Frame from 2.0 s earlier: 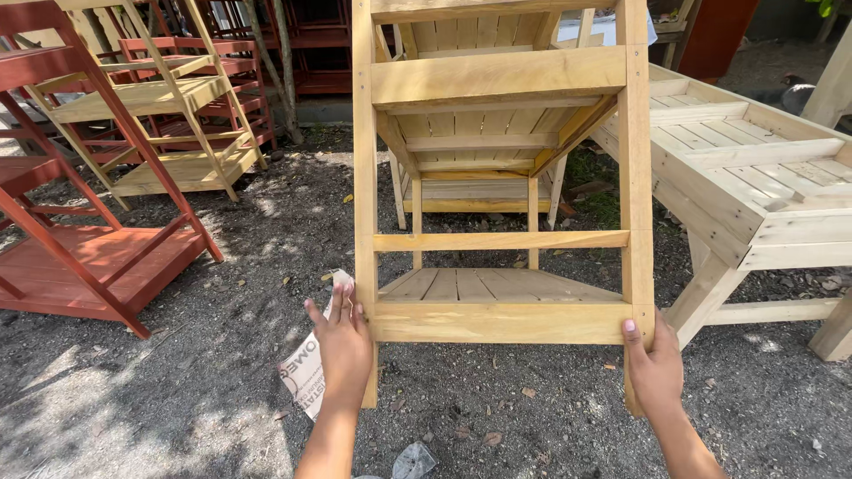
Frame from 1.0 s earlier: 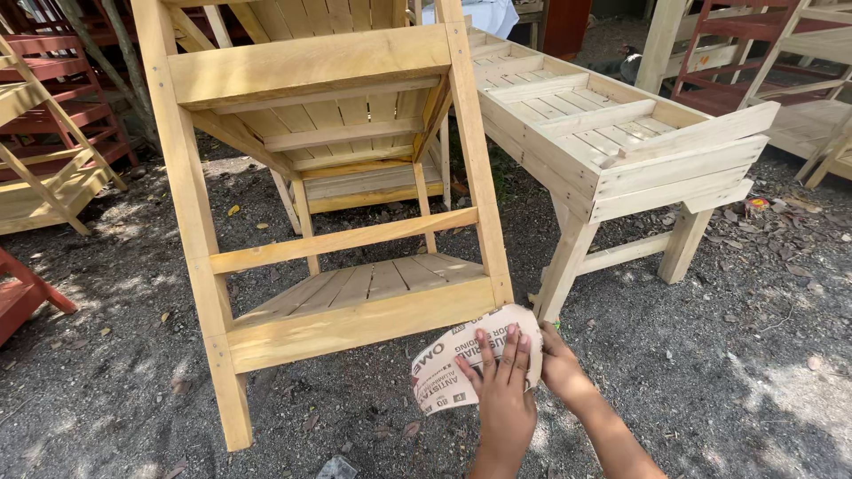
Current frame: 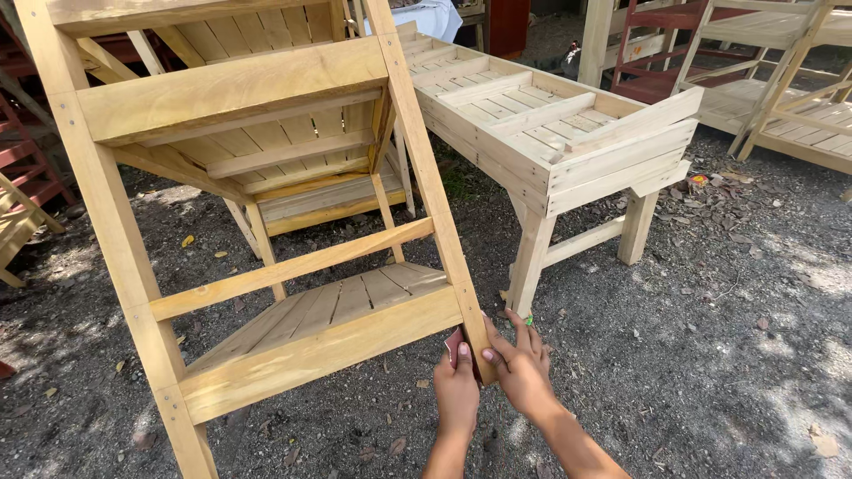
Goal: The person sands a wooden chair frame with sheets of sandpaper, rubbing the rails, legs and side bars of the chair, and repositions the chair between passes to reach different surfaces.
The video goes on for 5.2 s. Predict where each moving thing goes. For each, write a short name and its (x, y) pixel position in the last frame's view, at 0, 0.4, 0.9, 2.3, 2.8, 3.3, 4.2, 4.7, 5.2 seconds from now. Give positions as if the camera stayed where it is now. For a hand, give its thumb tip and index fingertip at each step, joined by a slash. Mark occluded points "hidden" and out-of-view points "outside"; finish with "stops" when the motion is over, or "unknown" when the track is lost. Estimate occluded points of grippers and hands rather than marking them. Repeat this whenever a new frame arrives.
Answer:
sheet of red sandpaper with printed back: (457, 349) (456, 349) (487, 413) (463, 368) (497, 421) (482, 342) (493, 382) (488, 396) (439, 430)
right hand: (482, 349)/(479, 316) (482, 345)/(479, 311) (478, 342)/(477, 310) (477, 344)/(472, 315) (479, 349)/(475, 319) (481, 353)/(513, 306) (481, 357)/(535, 301) (477, 358)/(536, 297) (477, 355)/(526, 301)

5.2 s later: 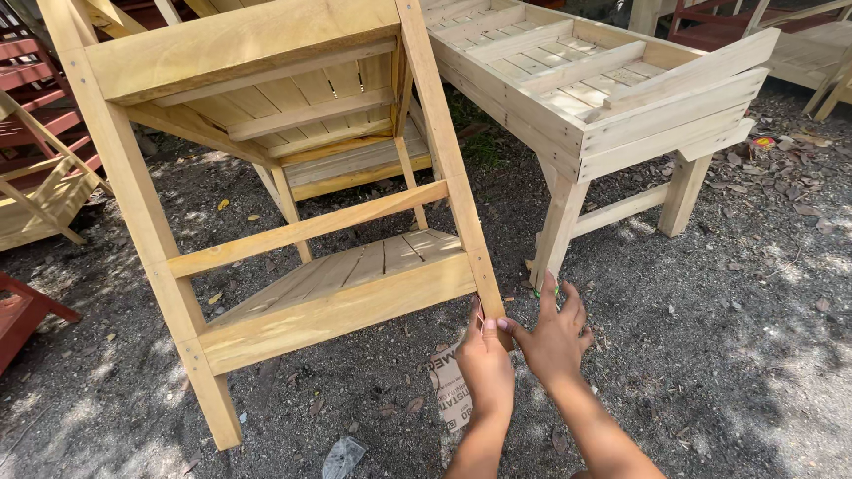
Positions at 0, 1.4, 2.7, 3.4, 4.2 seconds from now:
sheet of red sandpaper with printed back: (453, 392) (530, 340) (531, 347) (518, 275) (519, 269)
left hand: (492, 332)/(488, 314) (433, 279)/(413, 264) stops
right hand: (494, 321)/(549, 269) (500, 324)/(501, 280) (500, 323)/(508, 290) (504, 287)/(500, 277) (477, 290)/(471, 242)

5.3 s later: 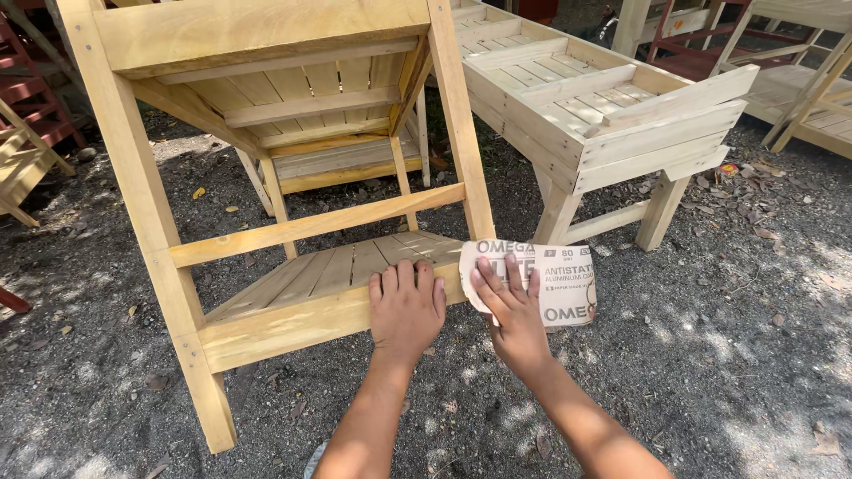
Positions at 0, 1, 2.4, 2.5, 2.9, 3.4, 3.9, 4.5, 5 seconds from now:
sheet of red sandpaper with printed back: (528, 282) (539, 360) (538, 330) (517, 346) (586, 393) (533, 361) (534, 347) (517, 308) (505, 288)
right hand: (485, 307)/(471, 267) (506, 387)/(483, 346) (482, 351)/(482, 314) (489, 369)/(486, 329) (532, 392)/(534, 341) (503, 360)/(505, 317) (486, 340)/(484, 299) (499, 287)/(495, 260) (485, 286)/(489, 249)

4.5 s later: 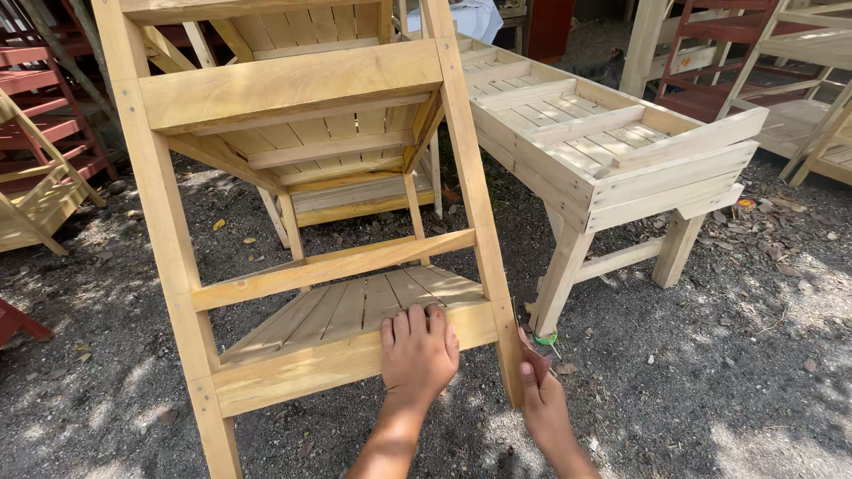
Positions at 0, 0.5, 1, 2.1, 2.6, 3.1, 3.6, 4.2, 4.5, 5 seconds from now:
sheet of red sandpaper with printed back: (534, 354) (520, 334) (517, 327) (512, 273) (545, 292) (564, 259) (559, 243) (567, 276) (558, 236) (565, 262)
left hand: (452, 321)/(432, 305) (454, 321)/(433, 304) (433, 300)/(420, 244) (433, 312)/(411, 261) (434, 311)/(406, 266) (436, 304)/(405, 270) (430, 301)/(402, 278) (426, 302)/(400, 286) stops
right hand: (514, 332)/(510, 303) (501, 331)/(504, 293) (504, 324)/(508, 285) (498, 268)/(493, 247) (474, 276)/(474, 235) (498, 284)/(478, 248) (515, 291)/(481, 260) (524, 305)/(477, 276) (526, 293)/(480, 264) (528, 306)/(491, 282)

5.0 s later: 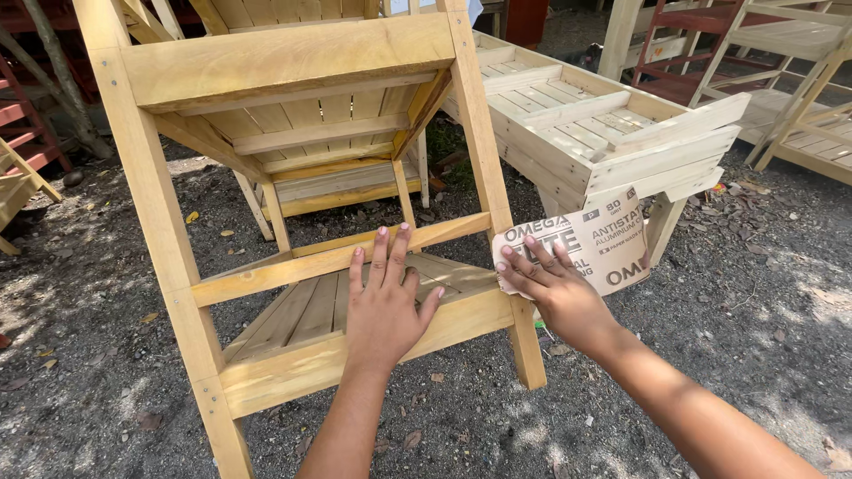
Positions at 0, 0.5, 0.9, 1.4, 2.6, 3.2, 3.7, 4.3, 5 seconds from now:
sheet of red sandpaper with printed back: (572, 249) (559, 239) (619, 251) (486, 254) (480, 215) (500, 190) (501, 179) (477, 118) (513, 202)
left hand: (439, 290)/(408, 282) (437, 292)/(411, 282) (429, 275)/(405, 279) (401, 286)/(385, 290) (403, 268)/(377, 267) (447, 235)/(430, 234) (454, 234)/(428, 237) (456, 235)/(428, 237) (462, 233)/(435, 235)
right hand: (535, 294)/(498, 270) (512, 281)/(483, 256) (569, 265)/(551, 241) (488, 234)/(461, 237) (484, 194)/(455, 172) (485, 166)/(456, 148) (484, 146)/(454, 131) (461, 88)/(436, 75) (494, 185)/(469, 166)

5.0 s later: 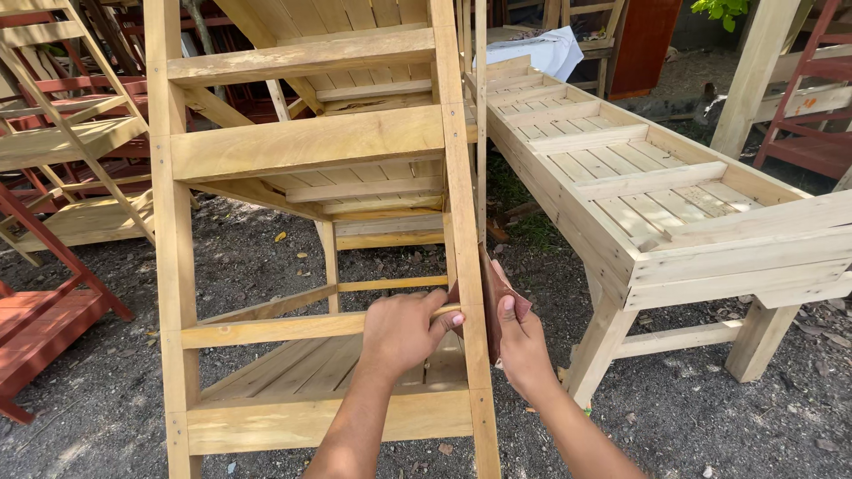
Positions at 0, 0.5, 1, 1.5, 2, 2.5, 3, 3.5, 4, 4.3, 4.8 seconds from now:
sheet of red sandpaper with printed back: (495, 303) (491, 322) (480, 299) (494, 319) (490, 388) (493, 248) (563, 460) (563, 460) (590, 446) (588, 444) (619, 390)
left hand: (463, 315)/(440, 309) (462, 314)/(443, 306) (460, 314)/(436, 309) (462, 313)/(440, 309) (461, 315)/(437, 312) (444, 302)/(427, 296) (408, 288)/(388, 293) (435, 341)/(394, 307) outside outside outside/(555, 426)
right hand: (495, 274)/(484, 244) (499, 311)/(488, 278) (490, 288)/(462, 291) (484, 312)/(469, 314) (483, 426)/(467, 371) (463, 326)/(461, 283) (567, 358)/(554, 355) (542, 478)/(555, 462) outside/(598, 458) outside/(594, 455) (618, 413)/(606, 411)

